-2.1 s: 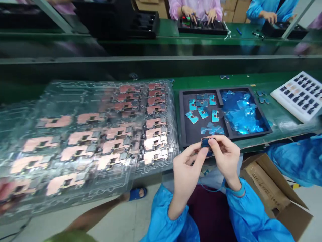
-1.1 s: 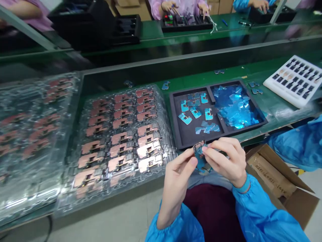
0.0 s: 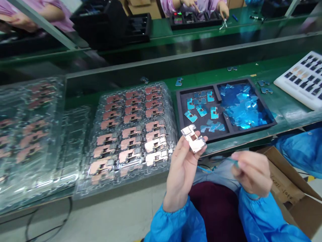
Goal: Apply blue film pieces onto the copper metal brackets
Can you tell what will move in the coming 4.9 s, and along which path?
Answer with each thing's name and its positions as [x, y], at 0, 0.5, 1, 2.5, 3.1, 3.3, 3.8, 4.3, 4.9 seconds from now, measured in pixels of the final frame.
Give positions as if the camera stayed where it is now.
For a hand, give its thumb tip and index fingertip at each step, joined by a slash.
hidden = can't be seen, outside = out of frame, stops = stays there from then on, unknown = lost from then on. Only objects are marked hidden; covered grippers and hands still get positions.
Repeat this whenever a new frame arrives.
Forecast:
copper metal bracket: [194, 138] [199, 137] [192, 150] [109, 191] [119, 185] [122, 176] [119, 170] [122, 169] [129, 167]
left hand: [191, 136]/[194, 133] [208, 144]/[199, 130] [188, 156]/[191, 146] [116, 196]/[109, 184] [121, 189]/[123, 178] [124, 177]/[129, 169] [126, 175]/[130, 168] [124, 184]/[128, 175] [111, 177]/[113, 164]
right hand: [235, 156]/[237, 159] [254, 114]/[257, 106] [193, 149]/[193, 146] [191, 158]/[190, 153] [169, 173]/[158, 174] [170, 169]/[160, 171] [174, 165]/[167, 168] [179, 164]/[171, 167] [189, 161]/[183, 163]

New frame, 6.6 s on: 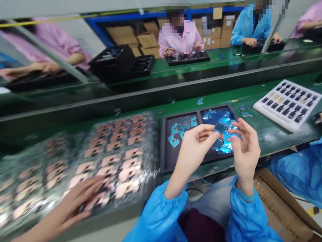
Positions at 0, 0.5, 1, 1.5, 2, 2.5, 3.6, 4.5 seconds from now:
copper metal bracket: [221, 133] [129, 202] [125, 195] [99, 206] [86, 215] [87, 215] [36, 223] hidden
left hand: [222, 132]/[218, 130] [161, 189]/[166, 182] [152, 190]/[157, 184] [147, 192]/[148, 188] [147, 196]/[151, 188] [137, 198]/[148, 187] [128, 190]/[124, 171] [90, 222]/[92, 196]
right hand: [229, 140]/[234, 127] [170, 176]/[172, 179] [162, 178]/[163, 179] [156, 179]/[150, 174] [154, 186]/[136, 187] [155, 198]/[143, 200] [144, 185]/[150, 168] [158, 179]/[154, 178]

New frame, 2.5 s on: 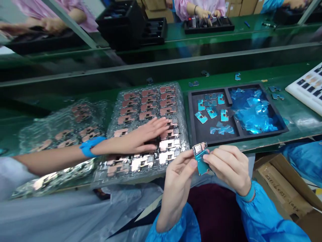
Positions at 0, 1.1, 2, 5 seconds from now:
copper metal bracket: [201, 156] [171, 153] hidden hidden
copper metal bracket: [238, 77] [238, 77] hidden [257, 74]
left hand: [197, 158]/[196, 152] [184, 150]/[175, 135] [162, 171]/[155, 151] [261, 75]/[255, 71]
right hand: [209, 160]/[203, 159] [198, 148]/[197, 135] [208, 145]/[199, 145] [310, 122]/[302, 119]

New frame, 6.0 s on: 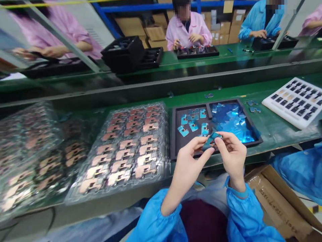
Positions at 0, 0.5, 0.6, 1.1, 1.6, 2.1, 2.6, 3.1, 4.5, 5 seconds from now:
copper metal bracket: [211, 140] [190, 153] [187, 150] [183, 151] [183, 160] [177, 154] [171, 148] [173, 150] [173, 158] [119, 159]
blue film piece: hidden hidden hidden hidden [182, 167] [180, 163] [208, 135] hidden hidden hidden
left hand: [215, 149]/[214, 143] [189, 158]/[189, 157] [187, 158]/[188, 157] [184, 159]/[184, 152] [180, 161]/[183, 154] [173, 153]/[175, 147] [167, 149]/[169, 144] [172, 154]/[169, 145] [162, 159]/[171, 154] [110, 156]/[121, 158]
right hand: [217, 137]/[216, 134] [194, 147]/[189, 150] [190, 148]/[188, 149] [190, 152]/[184, 144] [189, 161]/[180, 159] [191, 176]/[179, 178] [210, 146]/[207, 141] [173, 158]/[176, 150] [182, 150]/[181, 152] [195, 149]/[190, 152]

